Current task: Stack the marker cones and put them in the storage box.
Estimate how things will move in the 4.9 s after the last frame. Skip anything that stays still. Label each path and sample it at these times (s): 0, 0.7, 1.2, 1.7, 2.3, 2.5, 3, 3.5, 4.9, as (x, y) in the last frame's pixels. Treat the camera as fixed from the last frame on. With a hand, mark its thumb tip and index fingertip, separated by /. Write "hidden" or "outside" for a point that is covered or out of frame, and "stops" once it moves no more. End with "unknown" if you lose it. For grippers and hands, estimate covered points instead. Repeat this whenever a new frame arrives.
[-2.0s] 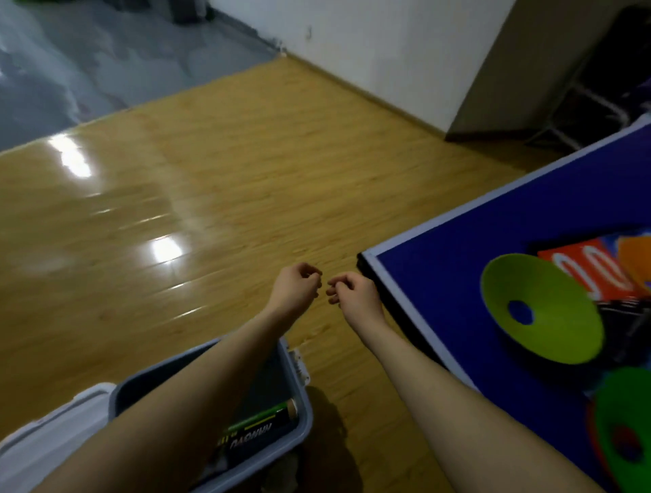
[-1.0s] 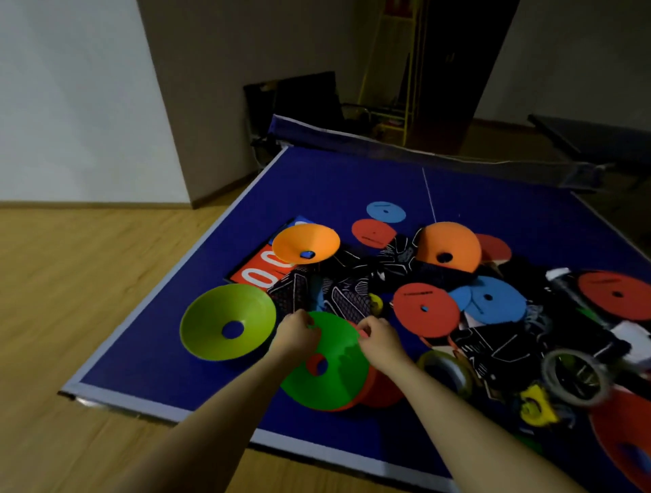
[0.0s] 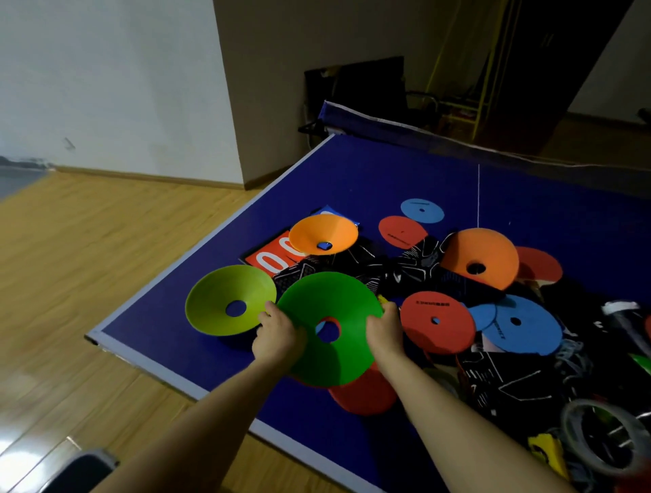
green marker cone: (328, 328) (242, 295) (244, 306) (264, 268) (321, 232) (325, 242) (332, 246) (348, 250) (441, 247)
light orange marker cone: (323, 235) (323, 235) (323, 235) (323, 235) (323, 235) (323, 235) (333, 207) (355, 203) (411, 219)
orange marker cone: (480, 259) (480, 259) (480, 259) (480, 259) (480, 259) (480, 259) (480, 259) (480, 259) (495, 257)
left hand: (300, 323)/(273, 308) (212, 283)/(197, 273) (206, 292)/(200, 273) (219, 248)/(220, 236) (288, 217)/(289, 203) (295, 224)/(295, 210) (301, 226)/(305, 210) (324, 227)/(324, 218) (433, 242)/(426, 233)
right hand: (374, 321)/(375, 305) (262, 292)/(267, 272) (266, 302)/(263, 296) (282, 264)/(283, 251) (341, 231)/(347, 215) (341, 242)/(349, 225) (354, 244)/(361, 228) (369, 244)/(372, 242) (499, 272)/(506, 270)

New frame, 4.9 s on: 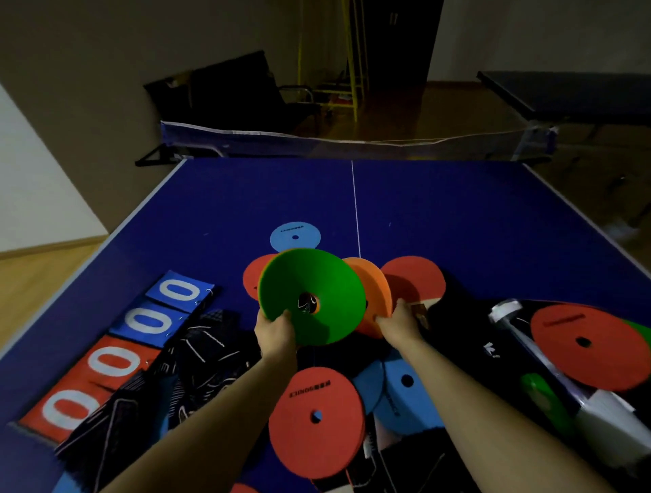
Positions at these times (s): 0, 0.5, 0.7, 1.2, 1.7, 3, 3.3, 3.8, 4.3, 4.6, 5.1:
green marker cone: (310, 298) (325, 286) (326, 272) (338, 297) (388, 352) (547, 423) (548, 425) (640, 455) outside outside outside
orange marker cone: (372, 295) (388, 289) (398, 263) (409, 301) (463, 414) outside outside outside hidden hidden hidden
left hand: (286, 312)/(279, 297) (301, 301)/(293, 291) (299, 289)/(287, 276) (295, 297)/(293, 292) (360, 382)/(349, 344) (517, 456)/(491, 411) (519, 459)/(492, 411) (581, 474)/(554, 440) (592, 485)/(557, 443) (608, 480)/(572, 437) outside/(576, 465)
right hand: (377, 319)/(387, 308) (401, 299)/(391, 295) (418, 296)/(412, 286) (400, 334)/(397, 315) (460, 414)/(448, 399) outside outside outside outside outside outside

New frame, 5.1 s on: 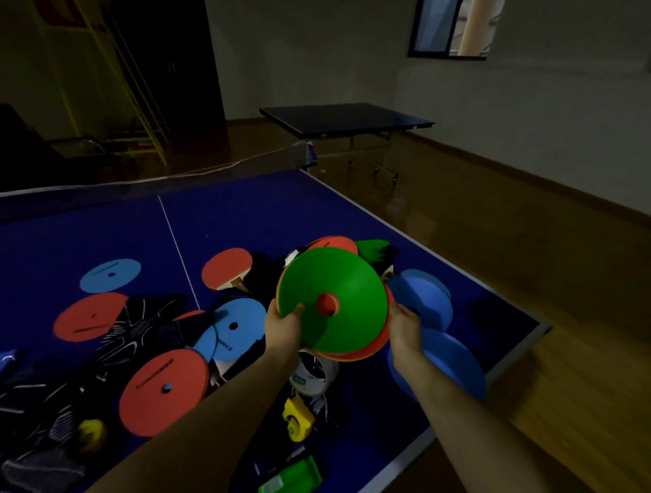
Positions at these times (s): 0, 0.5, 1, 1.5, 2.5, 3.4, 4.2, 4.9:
green marker cone: (332, 301) (357, 276) (341, 261) (338, 261) (346, 250) (295, 251) (209, 307) hidden
red marker cone: (374, 344) (417, 287) (398, 264) (394, 266) (363, 249) (348, 260) (296, 339) hidden
blue marker cone: (450, 364) (450, 364) (407, 310) (397, 270) hidden hidden hidden hidden
blue marker cone: (423, 303) (423, 303) (423, 303) (423, 303) (414, 308) (388, 289) (271, 295) (313, 248)
left hand: (300, 306)/(295, 293) (335, 285)/(326, 277) (322, 272)/(316, 266) (313, 262)/(308, 258) (327, 259)/(316, 255) (279, 268)/(265, 268) (220, 296)/(234, 306) (295, 266)/(280, 265)
right hand: (389, 306)/(377, 314) (415, 329)/(405, 318) (411, 287)/(410, 287) (381, 258)/(375, 257) (414, 290)/(416, 268) (383, 259)/(392, 258) (303, 267)/(304, 263) (361, 238)/(353, 234)

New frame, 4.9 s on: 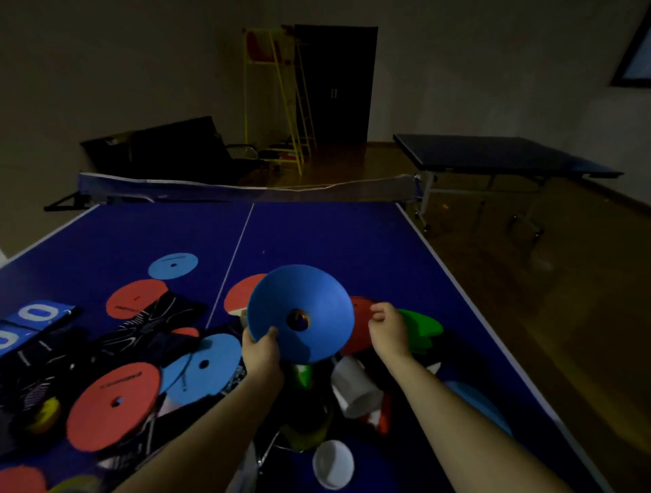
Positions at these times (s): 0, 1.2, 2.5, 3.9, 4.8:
blue marker cone: (300, 314) (328, 301) hidden hidden hidden
bright green marker cone: (420, 329) (421, 283) (139, 347) outside outside
left hand: (272, 328)/(262, 320) (293, 327)/(281, 325) (84, 340)/(106, 352) outside unknown
right hand: (374, 321)/(370, 311) (425, 320)/(441, 308) (177, 353)/(188, 331) outside outside

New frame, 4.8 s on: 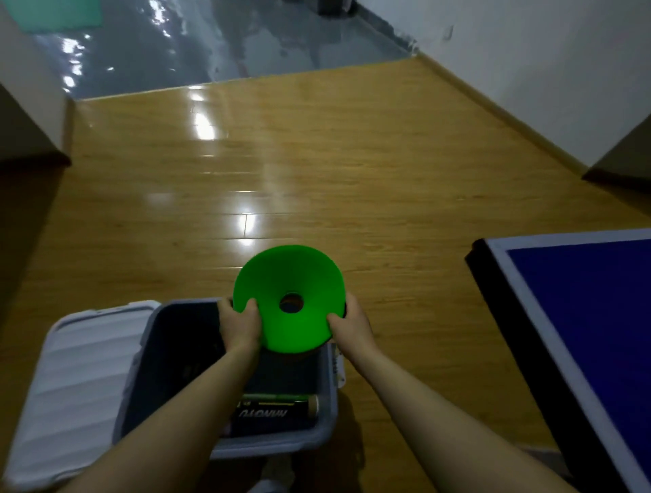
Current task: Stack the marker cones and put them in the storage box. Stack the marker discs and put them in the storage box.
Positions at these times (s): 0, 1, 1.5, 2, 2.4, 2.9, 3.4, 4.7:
bright green marker cone: (290, 298) (277, 357) (278, 359) (292, 362) (292, 362) (292, 362) hidden hidden
left hand: (250, 302)/(242, 298) (259, 365)/(255, 354) (266, 372)/(249, 365) (278, 349)/(285, 347) (310, 294)/(316, 293) (520, 215)/(526, 224) outside outside
right hand: (328, 314)/(329, 290) (299, 367)/(303, 354) (296, 376)/(299, 360) (303, 347)/(295, 342) (338, 304)/(327, 301) (580, 251)/(547, 249) outside outside

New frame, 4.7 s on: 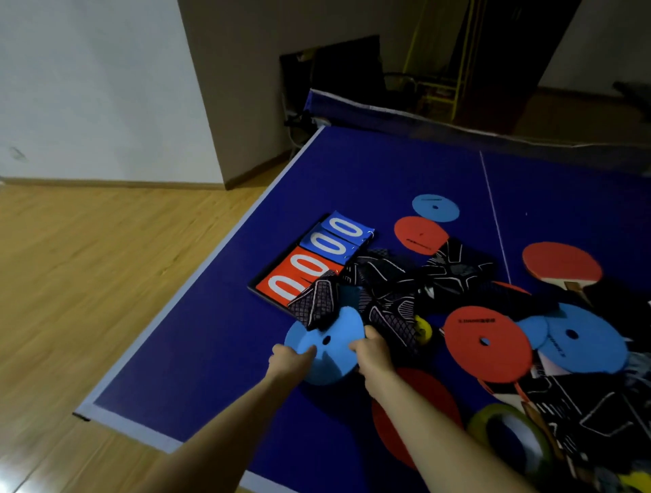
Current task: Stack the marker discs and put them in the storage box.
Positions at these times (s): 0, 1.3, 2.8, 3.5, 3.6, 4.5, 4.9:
blue flat marker disc: (325, 344) (386, 351) (263, 345) (307, 327) (317, 321) (444, 306) (464, 318)
red flat marker disc: (419, 412) (410, 423) (279, 385) (323, 373) (334, 368) (477, 345) (506, 357)
blue flat marker disc: hidden (322, 363) (321, 367) (335, 379) (347, 375) (492, 353) (525, 363)
red flat marker disc with lettering: (487, 343) (487, 343) (487, 343) (487, 343) (487, 343) (482, 361) (504, 369)
left hand: (311, 344)/(285, 351) (370, 338)/(363, 338) (241, 349)/(228, 339) (285, 332)/(273, 320) (297, 328)/(284, 315) (435, 304)/(419, 296) (457, 318)/(441, 306)
right hand: (352, 349)/(348, 341) (439, 403)/(439, 381) (335, 362)/(346, 356) (357, 335)/(350, 335) (366, 323)/(358, 333) (509, 346)/(521, 330) (528, 336)/(526, 335)

